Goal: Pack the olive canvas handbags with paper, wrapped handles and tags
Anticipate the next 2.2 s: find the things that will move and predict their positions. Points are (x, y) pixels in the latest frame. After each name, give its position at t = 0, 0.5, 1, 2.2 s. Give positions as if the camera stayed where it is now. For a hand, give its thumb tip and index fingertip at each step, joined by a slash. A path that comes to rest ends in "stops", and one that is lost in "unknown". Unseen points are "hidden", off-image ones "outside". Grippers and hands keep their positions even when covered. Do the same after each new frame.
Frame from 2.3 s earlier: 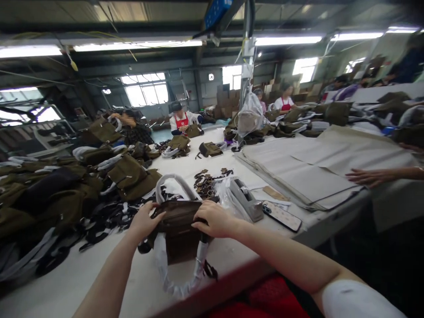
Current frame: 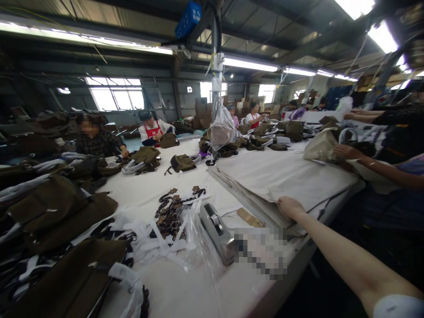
large beige packing paper sheet: (285, 181) (287, 182) (289, 191) (297, 214)
right hand: (276, 205)/(280, 205) (267, 210)/(270, 213) (256, 211)/(255, 215) (263, 234)/(262, 238)

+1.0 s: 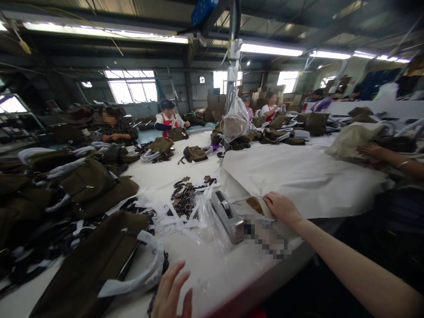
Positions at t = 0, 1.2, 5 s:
large beige packing paper sheet: (301, 181) (306, 200) (239, 217)
left hand: (195, 283)/(200, 274) (266, 243)/(259, 251) (126, 259)/(113, 232)
right hand: (266, 199)/(264, 203) (272, 218)/(270, 223) (241, 266)/(235, 261)

